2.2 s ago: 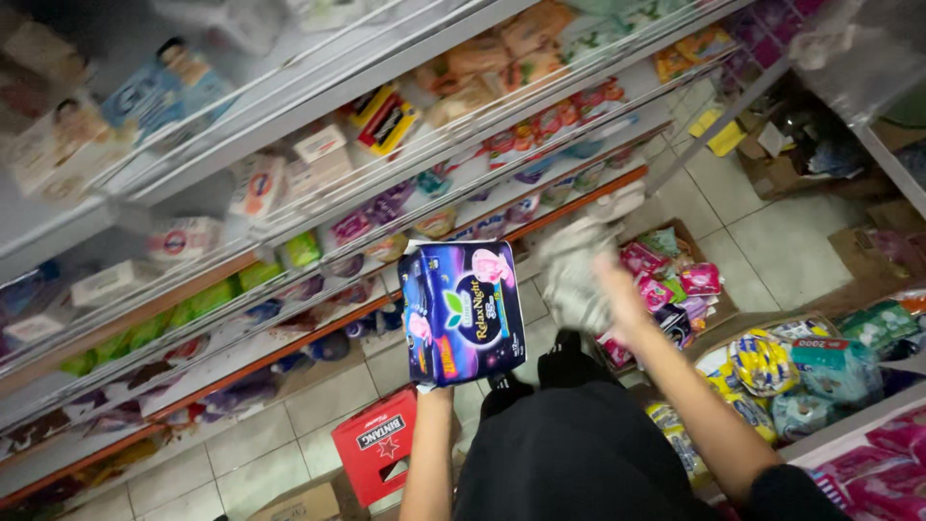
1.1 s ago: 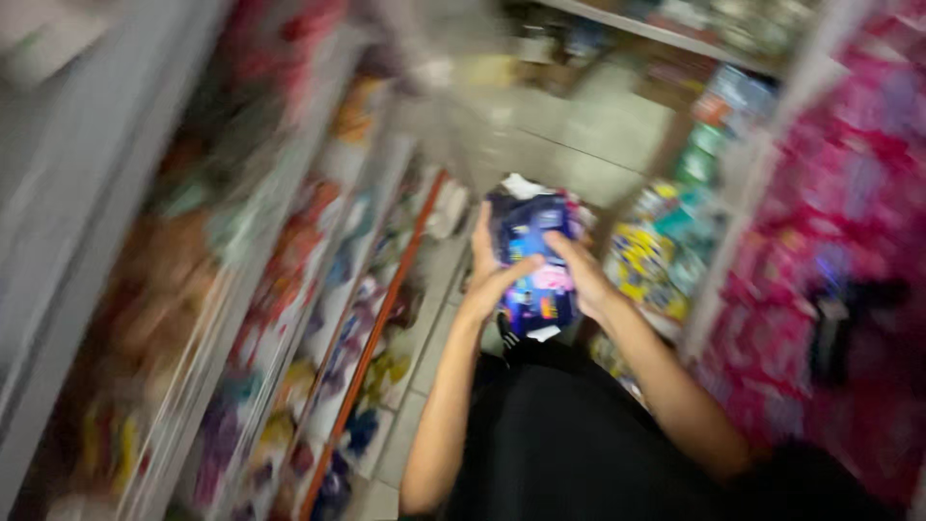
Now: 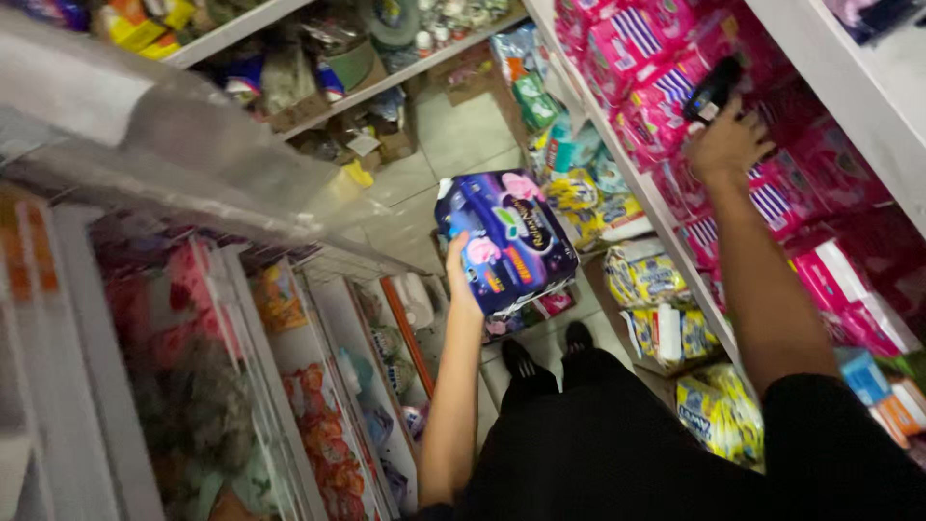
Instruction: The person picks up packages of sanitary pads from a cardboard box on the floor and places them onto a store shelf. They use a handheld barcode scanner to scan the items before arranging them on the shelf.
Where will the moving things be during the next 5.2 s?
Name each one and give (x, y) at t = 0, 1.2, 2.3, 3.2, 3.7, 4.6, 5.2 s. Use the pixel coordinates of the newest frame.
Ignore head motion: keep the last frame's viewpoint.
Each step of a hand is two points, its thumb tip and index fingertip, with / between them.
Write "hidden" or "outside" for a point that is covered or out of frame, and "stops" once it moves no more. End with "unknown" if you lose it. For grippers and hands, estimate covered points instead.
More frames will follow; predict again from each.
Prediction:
dark blue RelaxNight pad pack: (506, 243) (545, 227) (601, 207) (660, 282) (690, 234) outside outside
black handheld barcode scanner: (713, 93) (646, 185) (721, 259) (758, 289) (738, 320) outside outside
left hand: (463, 231)/(479, 229) (501, 241)/(517, 228) (564, 240)/(540, 162) (628, 269)/(628, 194) (647, 238)/(638, 185) outside outside
right hand: (698, 133)/(744, 94) (621, 210)/(617, 196) (697, 259)/(669, 256) (722, 309)/(694, 279) (744, 297)/(715, 301) outside outside

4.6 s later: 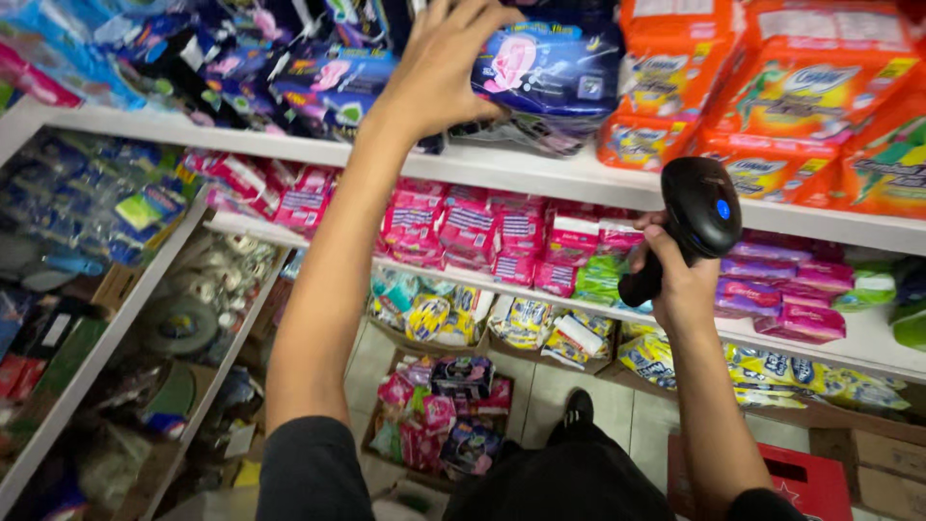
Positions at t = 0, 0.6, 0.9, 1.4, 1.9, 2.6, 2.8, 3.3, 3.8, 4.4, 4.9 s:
dark blue RelaxNight pad pack: (547, 75) (528, 70) (534, 63) (526, 65) (540, 50) hidden hidden hidden hidden hidden (535, 107)
dark blue RelaxNight pad pack: (470, 447) (470, 447) (470, 447) (470, 447) (470, 447) (470, 447) (470, 447) (479, 454) (480, 444) (434, 385) (456, 357)
black handheld barcode scanner: (694, 217) (615, 177) (586, 152) (566, 124) (549, 178) (465, 333) (472, 353) (493, 399) (483, 418) (456, 321) (521, 280)
left hand: (504, 115)/(516, 18) (572, 145)/(511, 79) (560, 134)/(519, 72) (543, 132)/(502, 93) (538, 114)/(532, 72) (439, 419)/(438, 411) (443, 415)/(445, 411) (497, 450)/(478, 475) (484, 457)/(483, 472) (414, 410)/(395, 409) (422, 386)/(434, 365)
right hand: (649, 232)/(655, 223) (583, 197)/(584, 187) (560, 181)/(563, 180) (547, 158)/(556, 146) (529, 211)/(547, 179) (474, 353)/(472, 350) (482, 370)/(480, 364) (505, 411)/(501, 410) (495, 432)/(492, 429) (460, 336)/(457, 333) (529, 305)/(533, 283)

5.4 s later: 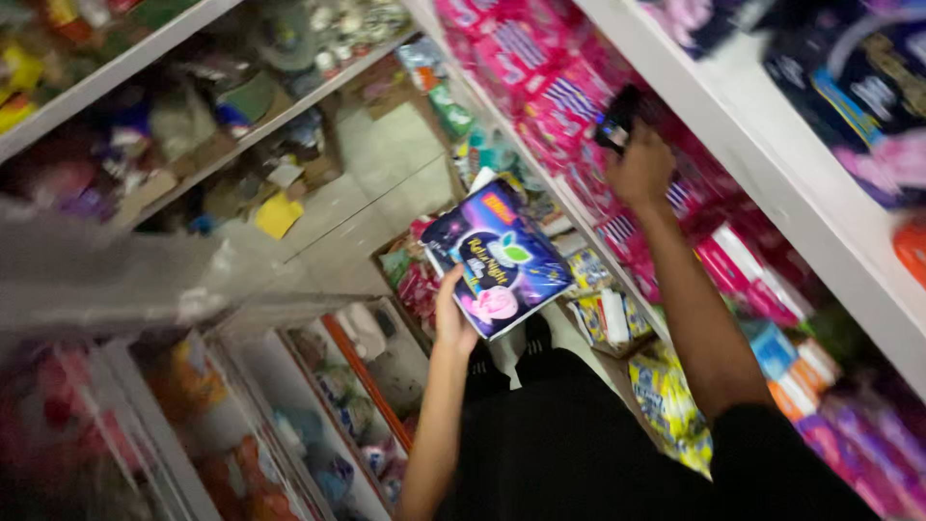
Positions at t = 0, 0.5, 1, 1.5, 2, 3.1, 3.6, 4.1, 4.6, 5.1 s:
dark blue RelaxNight pad pack: (495, 260) (511, 272) (431, 334) (412, 315) (474, 308) (480, 253) (477, 246) (508, 303) (495, 253) (459, 265)
black handheld barcode scanner: (619, 122) (639, 139) stops
checkered wiping cloth: hidden outside outside (276, 391) (419, 265) (398, 252) (383, 266) (442, 254) (439, 245) (376, 302)
left hand: (459, 268)/(473, 256) (480, 280)/(460, 260) (234, 458)/outside (334, 413)/(312, 406) (443, 290)/(404, 259) (439, 269)/(405, 251) (433, 283)/(419, 261) (461, 281)/(456, 260) (463, 292)/(442, 277) (400, 343)/(377, 306)
right hand: (611, 150)/(640, 119) (543, 265)/(528, 230) (446, 326)/(420, 293) (429, 305)/(416, 273) (478, 287)/(466, 234) (485, 276)/(510, 206) (508, 265)/(499, 217) (545, 241)/(528, 250) (506, 224)/(491, 230) (474, 236)/(474, 219)

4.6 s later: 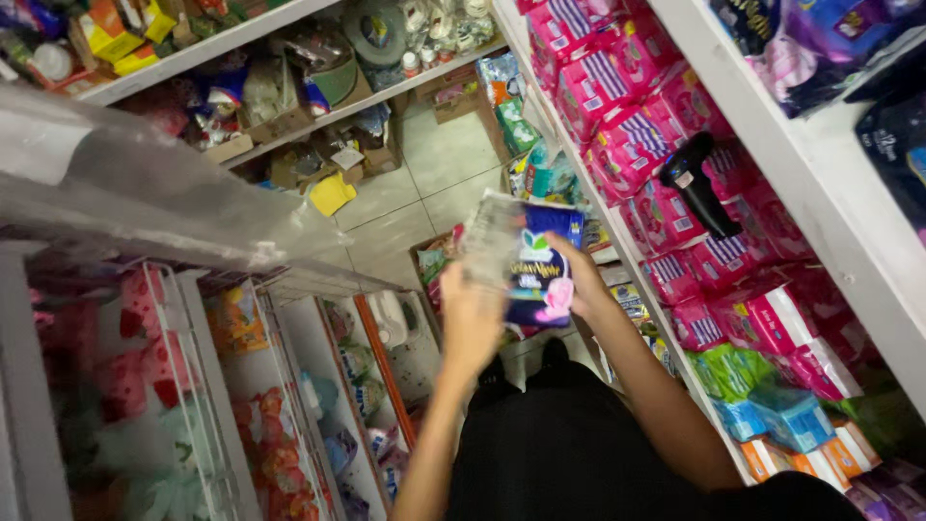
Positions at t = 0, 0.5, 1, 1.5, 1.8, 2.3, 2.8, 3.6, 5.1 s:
dark blue RelaxNight pad pack: (535, 265) (501, 267) (449, 277) (533, 280) (520, 275) (479, 265) (466, 279) (459, 271) (575, 320)
black handheld barcode scanner: (696, 179) (696, 179) (696, 179) (696, 179) (692, 171) (605, 222) (582, 231) (550, 320) (657, 340)
checkered wiping cloth: (489, 243) (419, 284) (162, 416) stops
left hand: (501, 292)/(484, 274) (432, 327)/(419, 288) (243, 387)/(136, 401) (506, 276)/(487, 253) (517, 271)/(477, 239) (496, 308)/(479, 267) (473, 314)/(464, 288) (423, 251)/(444, 245) (549, 319)/(518, 277)
right hand: (551, 239)/(536, 242) (520, 244)/(522, 228) (472, 246)/(460, 248) (592, 228)/(606, 205) (683, 207)/(724, 181) (590, 247)/(588, 240) (576, 240)/(559, 237) (557, 347)/(553, 309) (641, 341)/(632, 328)

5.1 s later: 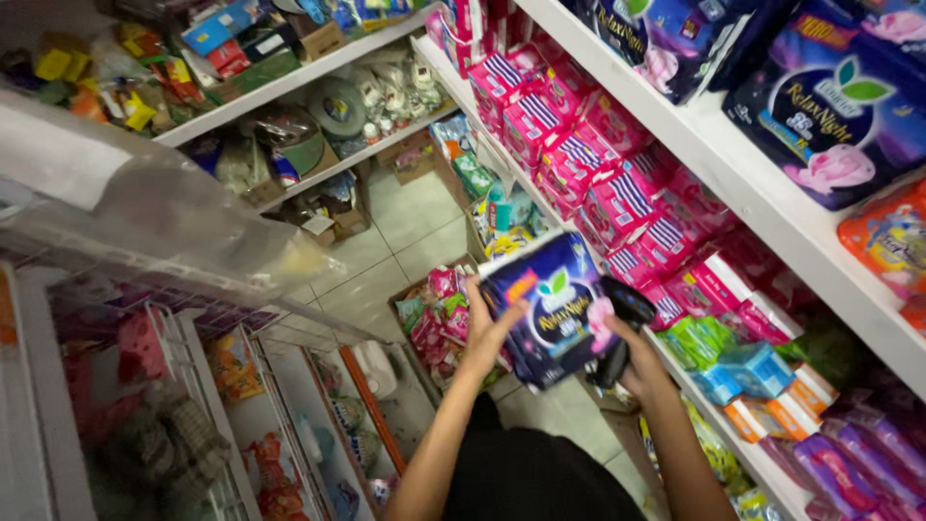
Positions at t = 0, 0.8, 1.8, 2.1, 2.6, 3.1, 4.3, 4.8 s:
dark blue RelaxNight pad pack: (550, 308) (627, 372) (673, 288) (689, 286) (852, 90) (817, 97) (821, 104) (819, 71)
black handheld barcode scanner: (624, 318) (676, 353) (763, 362) (778, 366) outside (910, 207) (906, 237) (891, 104)
left hand: (526, 301)/(493, 273) (565, 378)/(609, 287) (649, 227)/(657, 222) (671, 232)/(676, 220) (758, 120)/outside (783, 186)/(772, 69) (823, 195)/outside (830, 50)/(848, 8)
right hand: (610, 321)/(601, 313) (665, 355)/(645, 354) (696, 354)/(729, 341) (713, 352)/(750, 337) (835, 204)/(867, 229) (818, 194)/(854, 218) (825, 236)/(839, 243) (820, 155)/(907, 112)

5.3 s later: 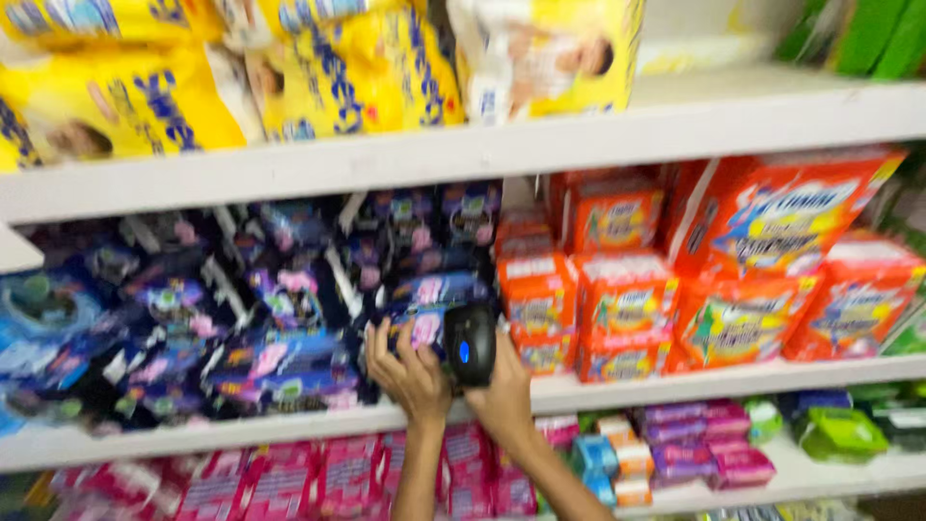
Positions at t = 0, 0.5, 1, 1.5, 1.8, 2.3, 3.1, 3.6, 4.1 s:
black handheld barcode scanner: (469, 346) (465, 336) (489, 375) outside outside outside outside outside outside
left hand: (422, 342)/(406, 321) (417, 335)/(408, 320) (442, 359)/(416, 330) outside outside outside outside outside outside
right hand: (467, 374)/(480, 329) (468, 363)/(475, 327) (478, 403)/(485, 364) outside outside outside outside outside outside

